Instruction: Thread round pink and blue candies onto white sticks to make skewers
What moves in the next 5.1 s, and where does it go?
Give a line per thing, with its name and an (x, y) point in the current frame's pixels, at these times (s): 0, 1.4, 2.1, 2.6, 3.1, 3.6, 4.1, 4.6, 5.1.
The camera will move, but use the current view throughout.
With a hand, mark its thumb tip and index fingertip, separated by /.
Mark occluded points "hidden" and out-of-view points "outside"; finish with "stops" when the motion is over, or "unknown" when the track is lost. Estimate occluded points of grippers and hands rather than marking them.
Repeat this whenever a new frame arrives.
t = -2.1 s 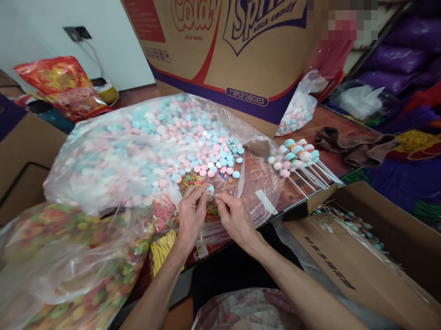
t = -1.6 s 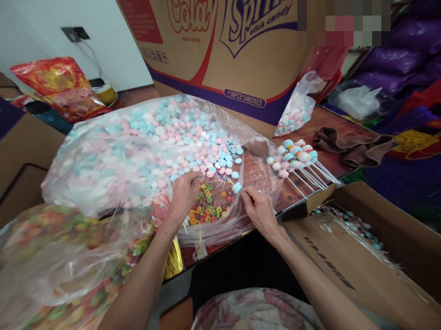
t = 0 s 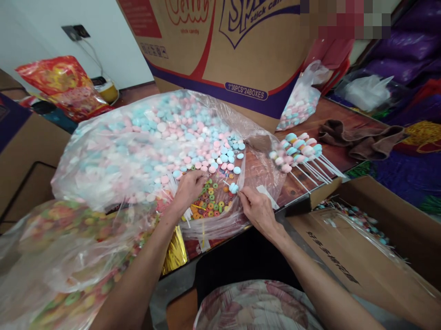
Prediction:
white stick skewer with blue candy: (234, 188) (234, 189) (233, 188) (224, 194) (224, 195) (223, 197) (222, 198) (232, 187) (235, 187)
left hand: (205, 177)/(208, 181) (195, 194)/(203, 196) (209, 189)/(212, 190) (215, 185)/(207, 186) (220, 189)/(214, 186) (214, 186)/(211, 180) (216, 187)/(210, 182) (219, 172)/(216, 170) (212, 168)/(214, 165)
right hand: (241, 193)/(240, 199) (241, 193)/(241, 199) (241, 193)/(240, 200) (234, 199)/(229, 204) (233, 200)/(229, 206) (232, 202)/(228, 209) (230, 201)/(229, 211) (237, 192)/(237, 202) (241, 191)/(238, 199)

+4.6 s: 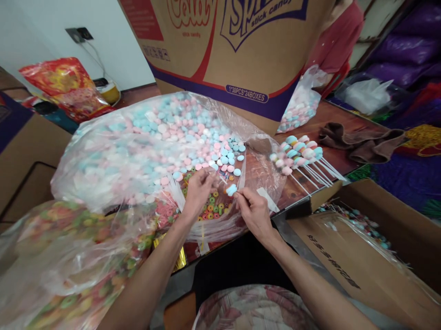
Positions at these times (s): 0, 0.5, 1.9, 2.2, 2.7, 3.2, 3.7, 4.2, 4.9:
round pink and blue candy: hidden hidden hidden hidden (216, 170) (220, 177) (225, 183) (233, 187) (233, 179)
left hand: (219, 174)/(216, 172) (212, 170)/(214, 167) (214, 170)/(216, 170) (213, 170)/(218, 164) (215, 173)/(220, 167) (225, 179)/(225, 171) (225, 184)/(228, 178) (233, 188)/(239, 183) (227, 172)/(230, 167)
right hand: (237, 195)/(237, 205) (241, 194)/(238, 202) (237, 197)/(236, 203) (237, 197)/(235, 203) (239, 196)/(235, 202) (240, 197)/(236, 204) (241, 195)/(240, 205) (240, 193)/(241, 205) (247, 194)/(243, 201)

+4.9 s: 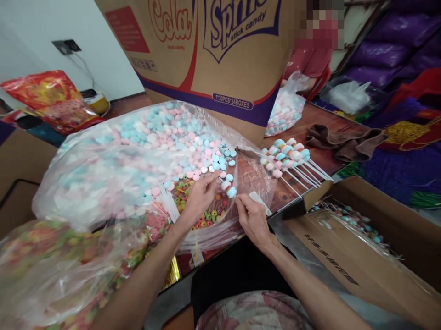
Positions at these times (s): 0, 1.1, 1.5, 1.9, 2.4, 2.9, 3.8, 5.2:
round pink and blue candy: (225, 185) (225, 183) (224, 183) (223, 185) (222, 187) (217, 190) (218, 191) hidden
left hand: (218, 179)/(222, 173) (212, 176)/(212, 167) (204, 192)/(210, 191) (202, 194)/(207, 188) (202, 192)/(206, 189) (201, 189)/(202, 188) (204, 200)/(209, 196) unknown

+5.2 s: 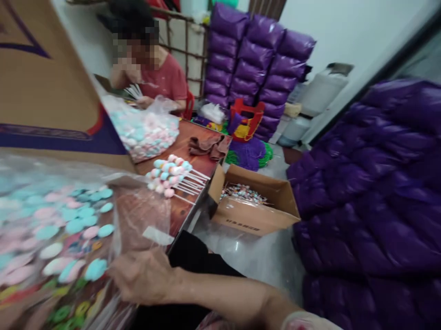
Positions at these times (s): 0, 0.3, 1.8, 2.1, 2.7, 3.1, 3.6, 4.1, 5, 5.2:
white stick skewer with blue candy: hidden hidden (105, 307) (107, 306) (122, 275) (119, 277) (118, 278) (113, 283) (110, 284) (110, 286)
round pink and blue candy: hidden hidden (85, 305) (93, 303) (108, 272) (104, 274) (106, 274) (97, 284) (99, 281) (100, 282)
green ring candy: hidden hidden (65, 309) (80, 304) (98, 269) (92, 273) (93, 275) (85, 284) (90, 279) (91, 280)
round pink and white candy: (54, 267) (54, 267) (54, 267) (54, 267) (74, 266) (82, 268) (83, 267) (67, 279) (83, 276) (87, 277)

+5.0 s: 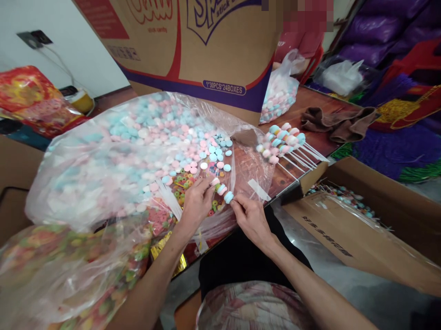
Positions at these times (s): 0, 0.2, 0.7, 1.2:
white stick skewer with blue candy: (227, 195) (227, 196) (226, 193) (295, 142)
left hand: (214, 185)/(217, 177) (215, 185)/(219, 177) (216, 181)/(214, 175) (226, 175)/(224, 175)
right hand: (233, 201)/(238, 213) (233, 201)/(237, 213) (234, 198)/(233, 209) (304, 152)/(293, 157)

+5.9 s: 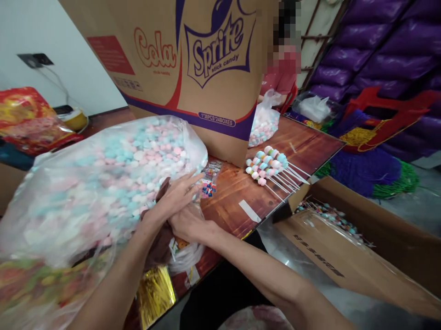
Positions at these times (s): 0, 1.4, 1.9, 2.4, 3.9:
small clear printed wrapper: (208, 186) (226, 203) (217, 192) (228, 205) (228, 200)
left hand: (201, 183)/(204, 175) (216, 185)/(221, 186) (210, 183)/(211, 183) (227, 196)/(227, 197) (220, 191)/(219, 193)
right hand: (166, 221)/(163, 213) (234, 202)/(226, 192) (222, 213)/(218, 199) (237, 200)/(232, 203) (237, 193)/(240, 205)

